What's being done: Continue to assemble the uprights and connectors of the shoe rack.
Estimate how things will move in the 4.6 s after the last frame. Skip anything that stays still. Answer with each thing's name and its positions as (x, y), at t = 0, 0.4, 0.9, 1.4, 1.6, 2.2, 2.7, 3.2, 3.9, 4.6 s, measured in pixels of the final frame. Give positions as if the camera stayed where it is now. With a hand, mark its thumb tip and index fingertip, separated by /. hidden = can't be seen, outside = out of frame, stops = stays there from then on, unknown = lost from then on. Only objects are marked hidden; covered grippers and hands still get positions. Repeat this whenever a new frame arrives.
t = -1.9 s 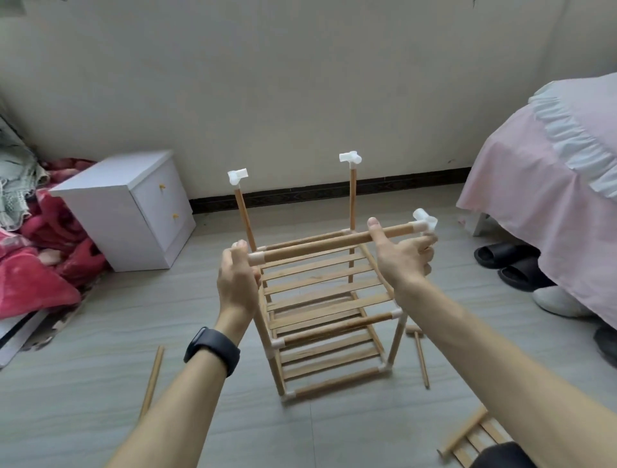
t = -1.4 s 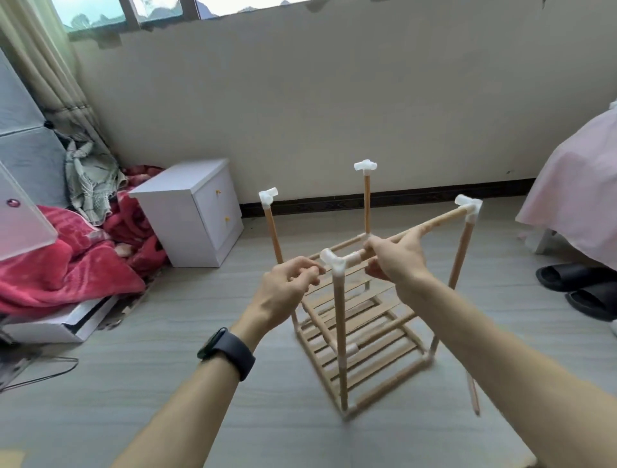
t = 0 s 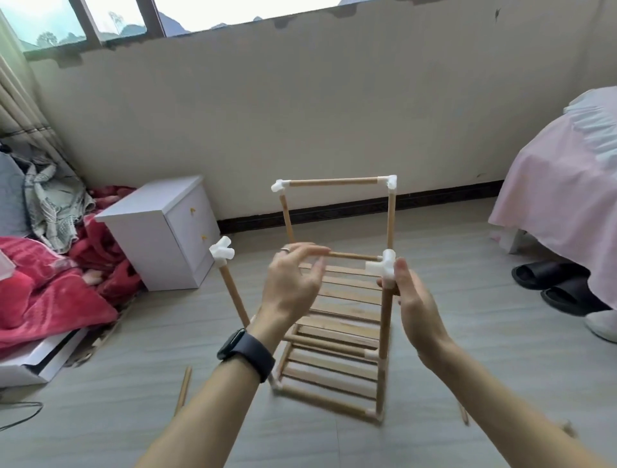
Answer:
wooden shoe rack frame with white connectors: (333, 309) (333, 311) (332, 312) (326, 308) (326, 308) (326, 308) (326, 308) (326, 308) (318, 311) (316, 316)
wooden rod: (182, 391) (182, 391) (182, 391) (182, 391) (182, 391) (177, 408) (196, 344) (316, 225) (340, 268) (338, 271)
left hand: (326, 258)/(329, 252) (239, 253)/(244, 258) (250, 259)/(257, 267) (210, 399)/(189, 381) (196, 437)/(181, 424) (188, 457)/(191, 451) (202, 392)/(200, 376) (221, 243)/(231, 229) (223, 255)/(238, 255) (221, 258)/(236, 252)
right hand: (399, 258)/(376, 272) (418, 237)/(406, 268) (429, 234)/(414, 258) (265, 365)/(286, 325) (248, 347)/(261, 335) (245, 341)/(256, 332) (250, 336)/(270, 324) (289, 202)/(285, 222) (319, 255)/(312, 268) (314, 261)/(308, 272)

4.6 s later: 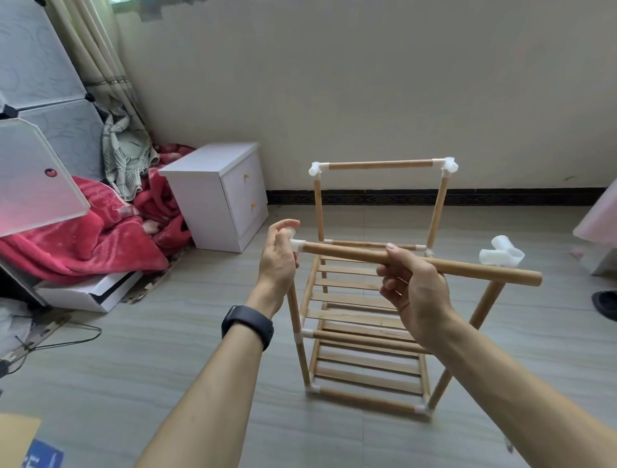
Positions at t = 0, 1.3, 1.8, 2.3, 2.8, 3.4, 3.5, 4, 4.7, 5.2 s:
wooden shoe rack frame with white connectors: (364, 304) (363, 292) (357, 284) (360, 286) (382, 301) (382, 306) (381, 307) (380, 305) (381, 299) (389, 326)
wooden rod: (416, 262) (384, 253) (373, 244) (369, 247) (383, 248) (386, 254) (386, 257) (385, 249) (392, 246) (398, 287)
left hand: (281, 228)/(298, 224) (503, 267)/(477, 251) (484, 252)/(477, 234) (479, 255)/(478, 237) (300, 213)/(292, 199) (293, 243)/(302, 248) (298, 244)/(305, 250) (266, 210)/(281, 217) (331, 217)/(324, 228) (423, 302)/(439, 284)
right hand: (385, 246)/(378, 257) (560, 240)/(544, 256) (498, 227)/(473, 262) (508, 231)/(467, 247) (490, 234)/(484, 261) (487, 242)/(488, 261) (489, 241)/(493, 261) (536, 208)/(492, 225) (460, 219)/(459, 239) (556, 290)/(549, 288)

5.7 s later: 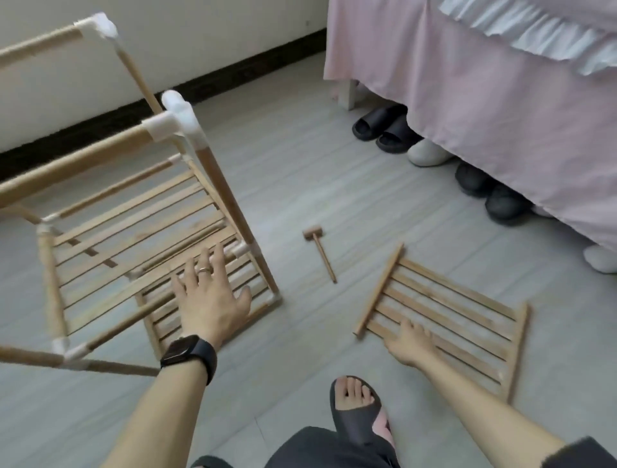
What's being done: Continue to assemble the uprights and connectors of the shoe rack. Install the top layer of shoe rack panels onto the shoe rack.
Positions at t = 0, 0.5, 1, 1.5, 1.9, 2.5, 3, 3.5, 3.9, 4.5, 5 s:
wooden shoe rack frame with white connectors: (145, 251) (145, 251) (145, 251) (145, 251) (145, 251) (145, 251) (137, 304) (135, 297) (126, 297) (65, 338) (118, 342)
wooden rod: (63, 166) (63, 166) (63, 166) (63, 166) (63, 166) (63, 166) (142, 217) (140, 219) (91, 230) outside outside
slatted wooden shelf panel: (445, 318) (436, 320) (420, 237) hidden hidden outside outside outside outside outside outside
left hand: (246, 282)/(215, 244) (230, 271)/(233, 245) (274, 265)/(270, 292) unknown
right hand: (384, 333)/(405, 320) (391, 338)/(394, 334) (359, 261)/(364, 247) (207, 218)/(155, 154) outside (118, 58)/(148, 120) (131, 72)/(156, 115) (135, 74)/(149, 112) (102, 74)/(117, 125) (12, 169)/(27, 197) outside

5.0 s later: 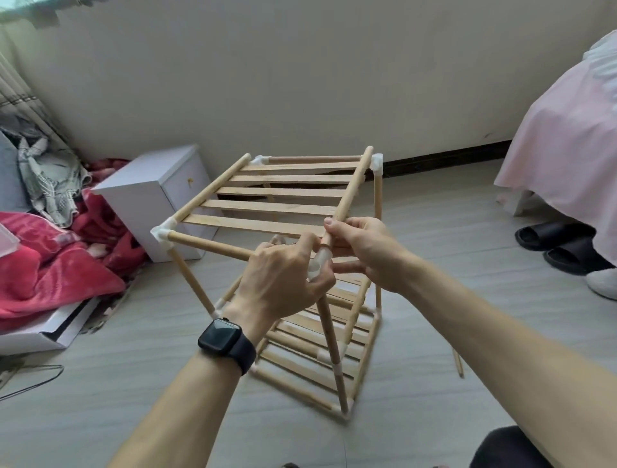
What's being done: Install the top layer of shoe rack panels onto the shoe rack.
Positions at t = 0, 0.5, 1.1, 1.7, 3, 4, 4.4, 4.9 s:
wooden shoe rack frame with white connectors: (313, 323) (301, 328) (299, 309) (301, 311) (310, 289) (309, 292) (291, 280) (316, 292)
wooden rod: (236, 252) (208, 258) (209, 250) (218, 248) (292, 237) (293, 240) (256, 241) (194, 239)
slatted wooden shelf panel: (275, 195) (268, 201) (270, 197) (276, 195) (290, 193) (284, 193) stops
left hand: (328, 256)/(318, 248) (295, 267)/(287, 256) (301, 243)/(314, 237) (303, 245)/(311, 247) (243, 225)/(239, 237) (248, 230)/(241, 244) (206, 203)/(204, 196) (335, 238)/(331, 221)
right hand: (322, 219)/(318, 233) (295, 240)/(296, 247) (317, 220)/(314, 225) (320, 221)/(318, 225) (342, 204)/(353, 216) (344, 206)/(353, 218) (280, 224)/(287, 228) (412, 195)/(417, 202)

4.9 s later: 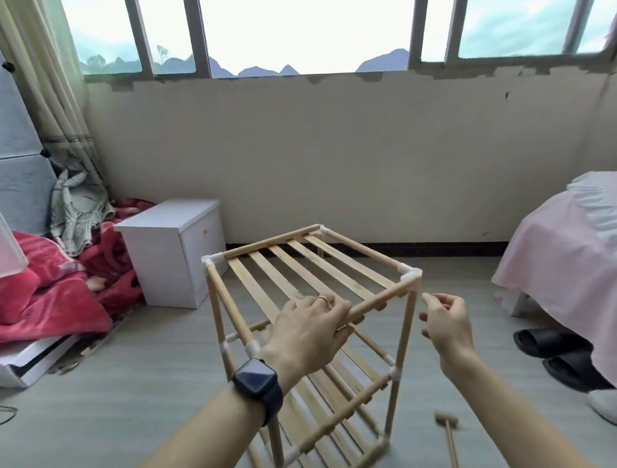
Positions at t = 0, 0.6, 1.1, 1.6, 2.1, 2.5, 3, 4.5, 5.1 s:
wooden shoe rack frame with white connectors: (323, 371) (291, 403) (291, 412) (294, 398) (294, 405) (272, 381) (272, 378) (284, 397) (265, 386)
wooden rod: (229, 304) (191, 291) (198, 289) (197, 290) (197, 289) (194, 290) (196, 290) (191, 286) (210, 262)
slatted wooden shelf panel: (308, 272) (269, 292) (271, 296) (269, 292) (270, 292) (269, 292) (271, 292) (269, 289) (268, 282)
left hand: (353, 322)/(350, 304) (367, 341)/(353, 318) (358, 344)/(354, 325) (358, 331)/(359, 316) (348, 338)/(347, 324) (355, 342)/(338, 329) (353, 334)/(337, 324) (312, 322)/(301, 333) (231, 316)/(237, 329)
right hand: (424, 290)/(429, 297) (366, 310)/(347, 350) (354, 321)/(354, 364) (363, 320)/(364, 358) (368, 318)/(360, 356) (364, 319)/(357, 354) (365, 318)/(358, 354) (357, 309)/(345, 338) (269, 316)/(271, 317)

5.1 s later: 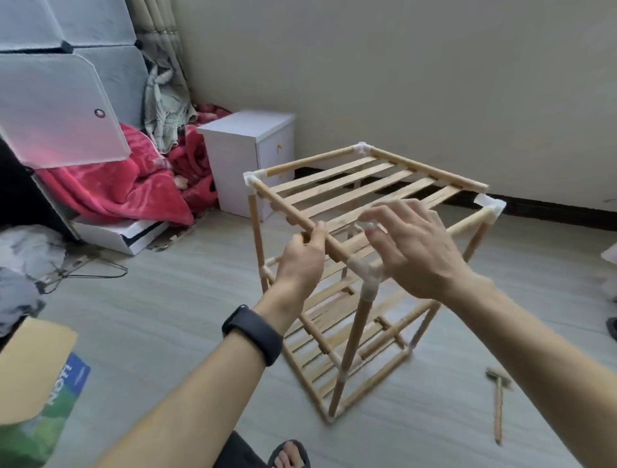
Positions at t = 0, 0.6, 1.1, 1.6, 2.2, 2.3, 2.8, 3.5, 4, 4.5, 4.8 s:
wooden shoe rack frame with white connectors: (347, 294) (336, 297) (331, 282) (351, 286) (360, 292) (365, 304) (348, 276) (337, 295) (341, 300) (347, 299) (349, 298)
wooden rod: (308, 160) (306, 161) (306, 158) (307, 162) (322, 154) (322, 154) (357, 144) (387, 150) (400, 156) (401, 160) (403, 160)
slatted wooden shelf panel: (366, 193) (358, 195) (359, 198) (368, 190) (375, 186) (370, 189) (357, 186) (347, 181) (356, 187) (361, 194) (359, 195)
left hand: (320, 221)/(321, 237) (304, 214)/(313, 224) (282, 181)/(295, 205) (309, 209)/(304, 207) (411, 218)/(397, 202) (435, 255)/(417, 217) (324, 226)/(339, 206) (403, 263)/(372, 265) (415, 275)/(388, 270) (409, 267)/(383, 271) (409, 263)/(384, 268)
right hand: (368, 225)/(363, 230) (330, 218)/(336, 249) (335, 230)/(323, 252) (413, 225)/(381, 245) (457, 225)/(442, 216) (462, 232)/(448, 223) (432, 252)/(422, 223) (424, 238)/(405, 260) (411, 234)/(400, 242) (413, 236)/(412, 237) (410, 242)/(409, 242)

